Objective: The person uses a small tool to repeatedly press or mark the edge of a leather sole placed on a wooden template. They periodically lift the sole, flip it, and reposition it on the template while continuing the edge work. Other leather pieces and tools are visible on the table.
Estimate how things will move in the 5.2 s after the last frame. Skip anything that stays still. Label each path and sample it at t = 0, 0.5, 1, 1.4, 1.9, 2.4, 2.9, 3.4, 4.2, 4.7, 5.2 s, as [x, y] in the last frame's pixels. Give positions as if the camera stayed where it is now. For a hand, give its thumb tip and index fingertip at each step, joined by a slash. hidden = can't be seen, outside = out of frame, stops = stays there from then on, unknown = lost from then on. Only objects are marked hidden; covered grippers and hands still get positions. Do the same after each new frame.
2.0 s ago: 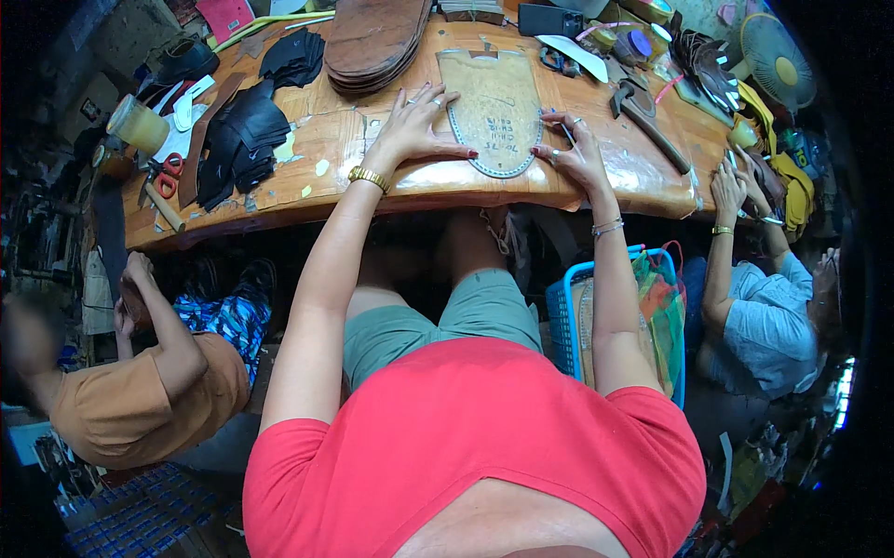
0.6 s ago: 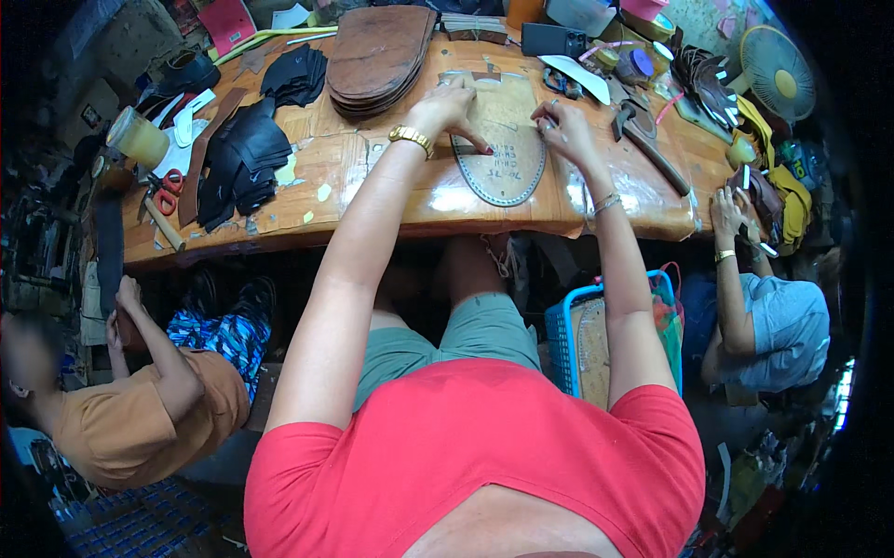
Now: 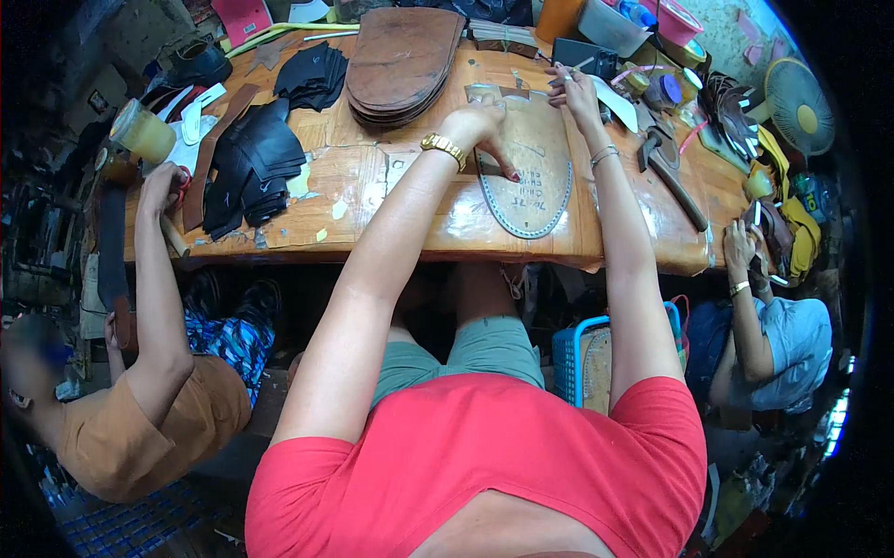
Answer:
thin marking pen: [576, 67] [498, 56] [481, 55] [507, 56] [515, 60] [533, 63] [541, 69] [548, 64] [601, 109] [589, 142] [597, 150]
left hand: [510, 181]/[496, 111] [504, 181]/[494, 108] [507, 178]/[494, 104] [508, 179]/[496, 103] [507, 180]/[498, 107] [509, 183]/[515, 112] stops
right hand: [557, 65]/[547, 74] [480, 72]/[477, 69] [471, 72]/[469, 68] [495, 73]/[494, 71] [505, 77]/[503, 74] [522, 85]/[521, 81] [534, 81]/[535, 79] [537, 79]/[537, 77] [597, 104]/[590, 105] [575, 149]/[577, 152] [582, 152]/[582, 155]

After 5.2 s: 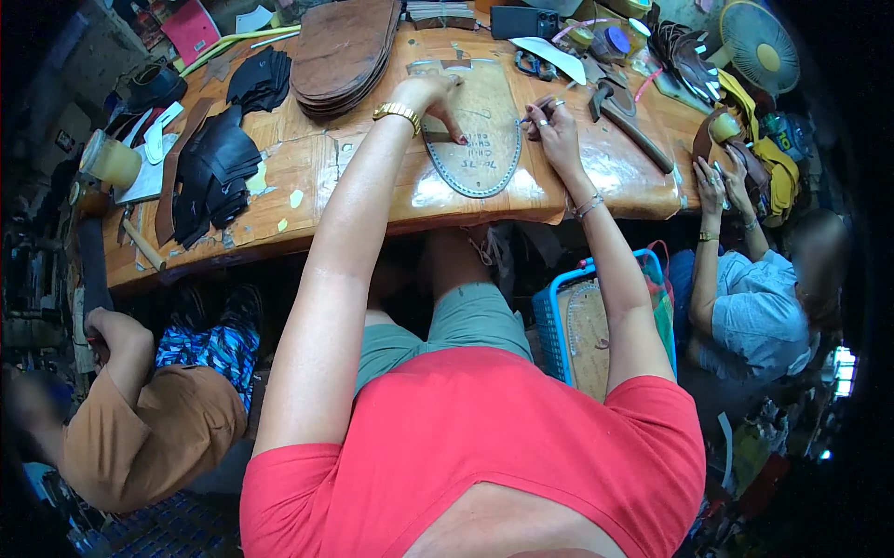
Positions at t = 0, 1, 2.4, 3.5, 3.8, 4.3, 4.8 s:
thin marking pen: [545, 106] [541, 121] [541, 136] [538, 137] [532, 143] [515, 156] [515, 160]
right hand: [530, 110]/[530, 113] [528, 120]/[527, 125] [522, 139]/[522, 146] [513, 153]/[516, 159] [510, 156]/[511, 162] [503, 166]/[504, 168] [501, 168]/[502, 171]

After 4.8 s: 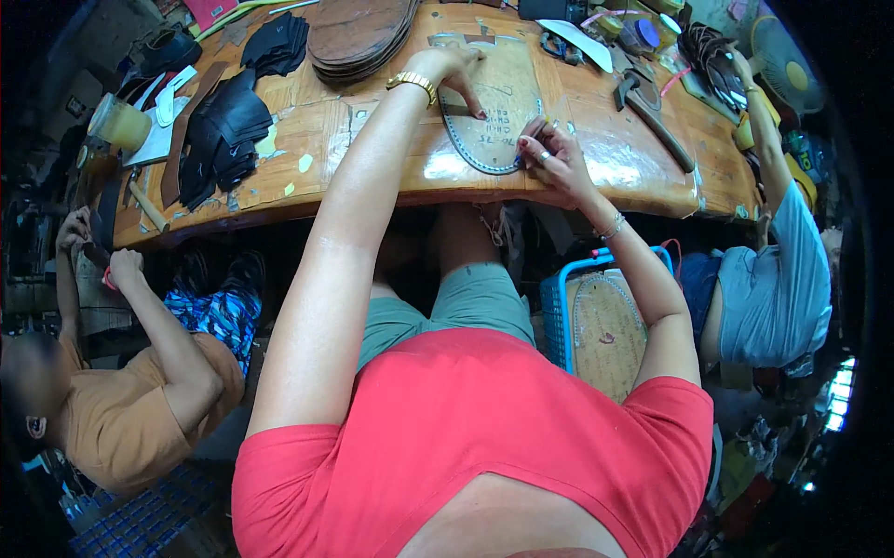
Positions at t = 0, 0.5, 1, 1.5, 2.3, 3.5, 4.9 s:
thin marking pen: [534, 139] [521, 138] [510, 141] [503, 135] [489, 138] [472, 126] [460, 99]
right hand: [519, 146]/[520, 150] [507, 148]/[507, 153] [497, 153]/[498, 156] [490, 148]/[493, 153] [478, 150]/[481, 149] [461, 135]/[468, 133] [445, 119]/[453, 118]

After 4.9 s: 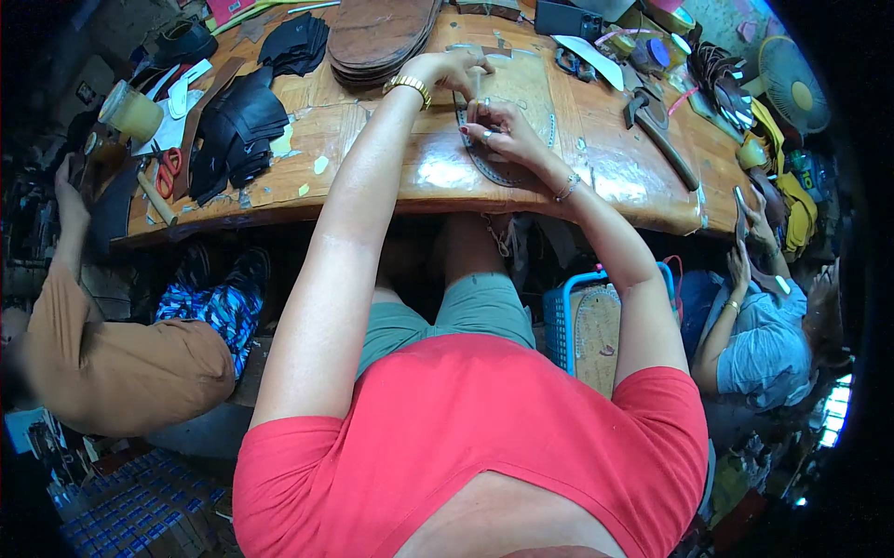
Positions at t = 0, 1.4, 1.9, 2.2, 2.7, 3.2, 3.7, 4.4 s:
thin marking pen: [478, 112] [483, 118] [489, 107] [481, 112] [478, 108] [472, 100] [476, 98] [485, 92]
left hand: [469, 107]/[489, 70] [470, 163]/[464, 101] [470, 165]/[462, 97] [470, 163]/[463, 95] [471, 162]/[460, 87] unknown
right hand: [463, 130]/[470, 129] [465, 134]/[469, 130] [470, 121]/[472, 118] [465, 124]/[469, 118] [463, 117]/[467, 115] [460, 113]/[465, 111] [460, 109]/[464, 108] [466, 99]/[467, 98]

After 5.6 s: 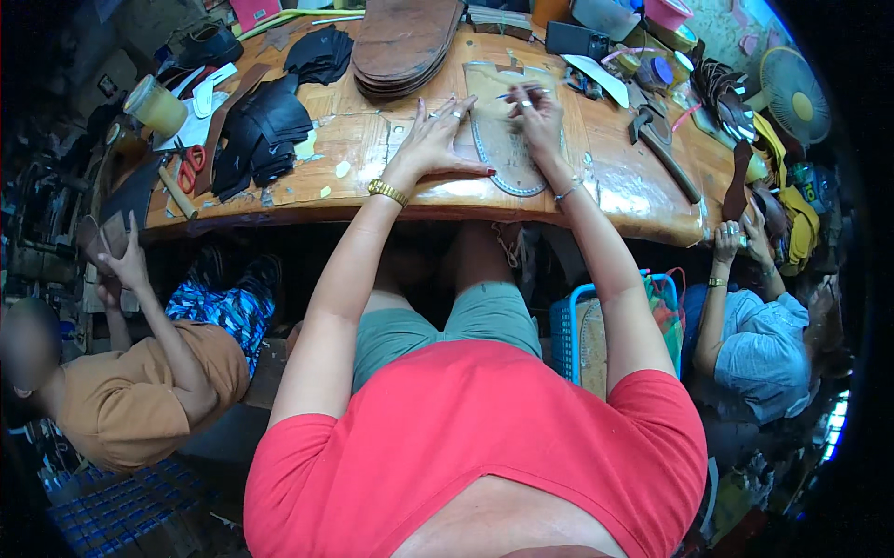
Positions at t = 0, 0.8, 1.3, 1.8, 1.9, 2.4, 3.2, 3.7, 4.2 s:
tan cardboard pattern template: [506, 128] [512, 118] [598, 136] [598, 136] [594, 140] [582, 142] [573, 150] [579, 145] [581, 131]
thin marking pen: [517, 93] [571, 122] [654, 183] [653, 192] [651, 195] [646, 191] [644, 191] [645, 184] [636, 156]
brown leather piece: hidden hidden [511, 122] [507, 124] [505, 125] [509, 113] [398, 38] [398, 45] [398, 45]
left hand: [488, 174]/[471, 98] [487, 168]/[470, 93] [484, 111]/[451, 102] [495, 115]/[457, 98] [494, 116]/[453, 93] [495, 89]/[479, 68] [371, 28]/[357, 14] [379, 87]/[362, 47] [316, 348]/[289, 328]
right hand: [518, 88]/[508, 91] [551, 123]/[562, 113] [635, 163]/[649, 159] [635, 165]/[649, 163] [633, 165]/[647, 162] [623, 165]/[638, 158] [621, 165]/[627, 156] [619, 160]/[627, 151] [622, 151]/[628, 145]

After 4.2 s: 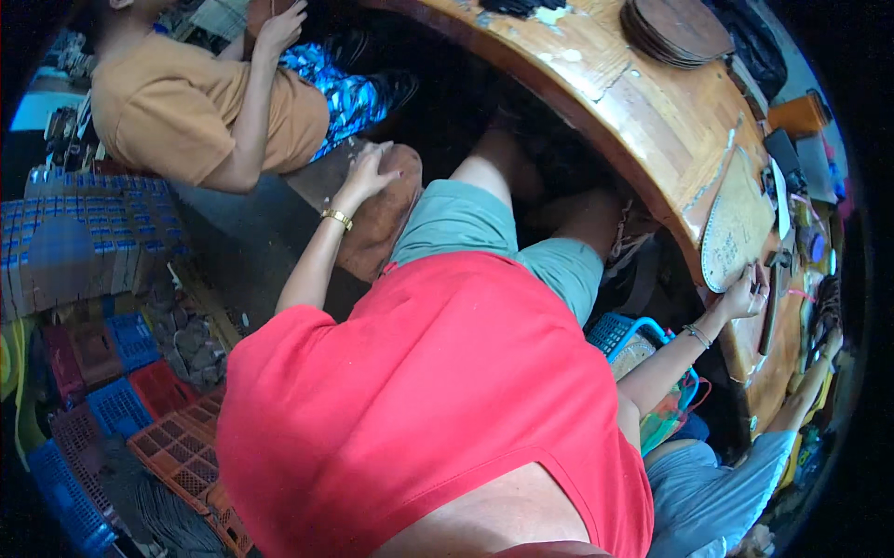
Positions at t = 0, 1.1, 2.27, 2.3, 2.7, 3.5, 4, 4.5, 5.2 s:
tan cardboard pattern template: [738, 220] [735, 218] [758, 207] [760, 210] [777, 238] [792, 231] stops
thin marking pen: [756, 279] [756, 278] [699, 282] [698, 284] [700, 305] [763, 264] [777, 233] [752, 205] [731, 179]
brown leather piece with dark marks: [380, 209] [370, 209] [520, 123] [549, 112] [801, 123] [703, 161] stops
left hand: [400, 174]/[390, 140] [413, 200]/[392, 166] [453, 97]/[469, 89] [476, 77]/[493, 69] unknown
right hand: [751, 265]/[757, 266] [754, 261]/[756, 264] [690, 257]/[715, 248] [691, 257]/[714, 248] [697, 280]/[713, 274] [767, 257]/[766, 245] [773, 216]/[772, 207] [736, 186]/[728, 188] [726, 171]/[721, 176]

